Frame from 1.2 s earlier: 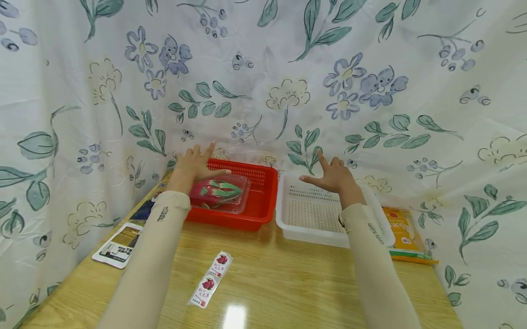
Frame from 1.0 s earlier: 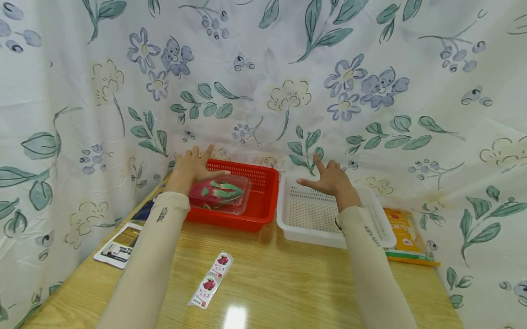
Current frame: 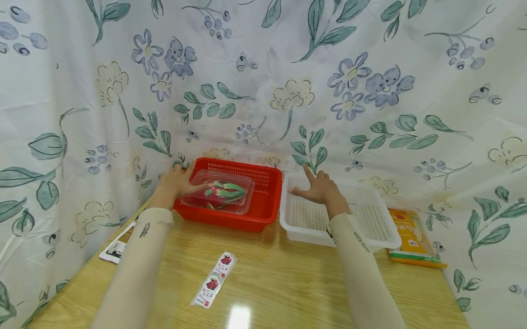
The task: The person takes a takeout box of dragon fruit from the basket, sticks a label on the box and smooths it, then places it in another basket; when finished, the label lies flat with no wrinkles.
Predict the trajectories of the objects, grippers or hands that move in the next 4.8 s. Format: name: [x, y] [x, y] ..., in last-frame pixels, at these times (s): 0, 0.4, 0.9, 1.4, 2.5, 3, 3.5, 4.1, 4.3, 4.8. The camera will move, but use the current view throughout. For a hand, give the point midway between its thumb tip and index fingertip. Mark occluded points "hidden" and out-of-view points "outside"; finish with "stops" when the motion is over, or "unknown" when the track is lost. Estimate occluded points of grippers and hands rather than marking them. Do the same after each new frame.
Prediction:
left hand: [196, 173] [183, 181] [178, 188] stops
right hand: [293, 177] [290, 179] [286, 182] [283, 183] [254, 185] [241, 190] [234, 194] [236, 196] stops

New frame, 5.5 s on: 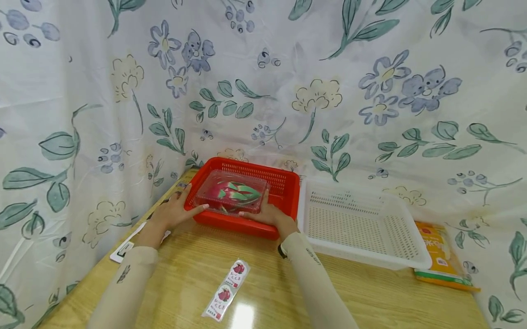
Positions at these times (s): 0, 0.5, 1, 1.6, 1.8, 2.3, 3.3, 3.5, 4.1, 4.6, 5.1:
clear plastic box of dragon fruit: [232, 193] [232, 193] [232, 193] [232, 193] [232, 193] [232, 193] [238, 183] [239, 181] [245, 179] stops
left hand: [192, 195] [192, 195] [192, 196] [192, 195] [192, 195] [191, 195] [192, 195] [192, 196] [191, 195] [196, 182] [214, 174]
right hand: [249, 200] [249, 193] [248, 191] [251, 190] [251, 188] [251, 187] [258, 183] [260, 181] [267, 180] [269, 181] [271, 183]

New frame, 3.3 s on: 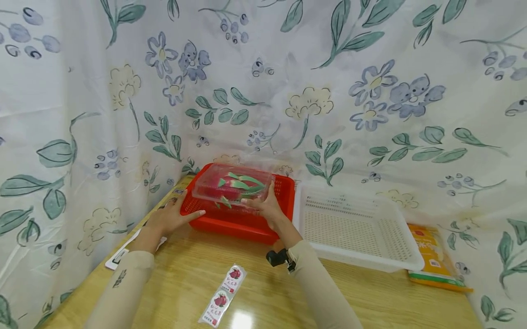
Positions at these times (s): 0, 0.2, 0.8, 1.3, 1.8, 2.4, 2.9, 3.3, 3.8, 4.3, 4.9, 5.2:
clear plastic box of dragon fruit: [234, 187] [235, 186] [241, 183] [242, 183] [244, 184] [246, 185] [248, 187] [250, 190] [254, 192] [260, 197] [263, 202] [265, 205]
left hand: [188, 200] [188, 201] [188, 201] [192, 187] [210, 179] [219, 178] [221, 181] [221, 185] [224, 187] [228, 195] [232, 199] [234, 202]
right hand: [253, 187] [255, 186] [262, 184] [265, 186] [266, 187] [268, 189] [269, 190] [272, 193] [277, 196] [285, 204] [289, 208] [292, 212]

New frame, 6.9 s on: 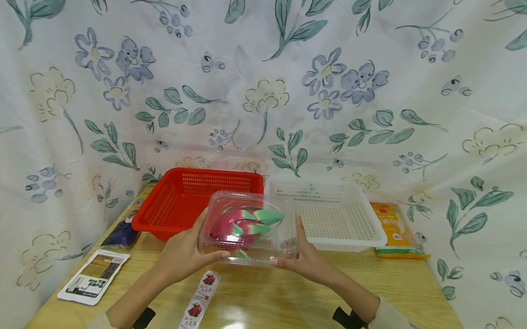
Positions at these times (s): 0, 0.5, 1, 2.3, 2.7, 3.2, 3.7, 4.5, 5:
clear plastic box of dragon fruit: [249, 228] [252, 233] [253, 241] [256, 269] [257, 272] [259, 276] [260, 282] [260, 276] [261, 274]
left hand: [213, 228] [217, 234] [216, 242] [220, 270] [218, 276] [218, 279] [220, 283] [223, 276] [225, 274]
right hand: [280, 233] [285, 239] [284, 244] [290, 272] [292, 276] [294, 280] [292, 285] [290, 280] [290, 279]

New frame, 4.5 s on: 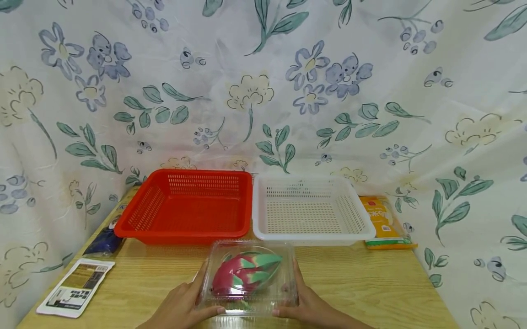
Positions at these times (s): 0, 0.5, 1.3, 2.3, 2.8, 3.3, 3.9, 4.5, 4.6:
white sticker backing strip: [189, 306] [189, 306] [189, 306] [183, 307] [178, 305] [179, 308] [177, 276] [200, 273] [202, 274]
dragon fruit label sticker: [195, 290] [195, 290] [195, 290] [193, 289] [190, 291] [192, 293] [186, 259] [210, 255] [212, 256]
left hand: [212, 279] [213, 277] [189, 277] [187, 302] [176, 302] [179, 310] [179, 275] [201, 273] [203, 274]
right hand: [280, 279] [280, 278] [284, 280] [289, 279] [294, 279] [294, 281] [298, 273] [302, 257] [299, 258]

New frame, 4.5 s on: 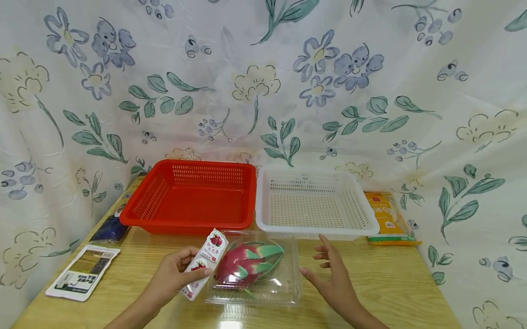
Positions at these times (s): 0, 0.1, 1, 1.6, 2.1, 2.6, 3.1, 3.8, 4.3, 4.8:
white sticker backing strip: [203, 264] [206, 265] [223, 266] [242, 266] [249, 271] [251, 275] [248, 285] [247, 291] [241, 281] [231, 279]
dragon fruit label sticker: [213, 247] [216, 248] [234, 249] [251, 249] [258, 255] [260, 259] [258, 269] [256, 261] [265, 249] [268, 237]
left hand: [204, 264] [206, 265] [224, 266] [242, 268] [248, 274] [251, 279] [252, 287] [251, 291] [241, 288] [230, 285]
right hand: [304, 251] [302, 252] [280, 264] [264, 269] [252, 271] [249, 271] [247, 273] [246, 271] [259, 252] [262, 238]

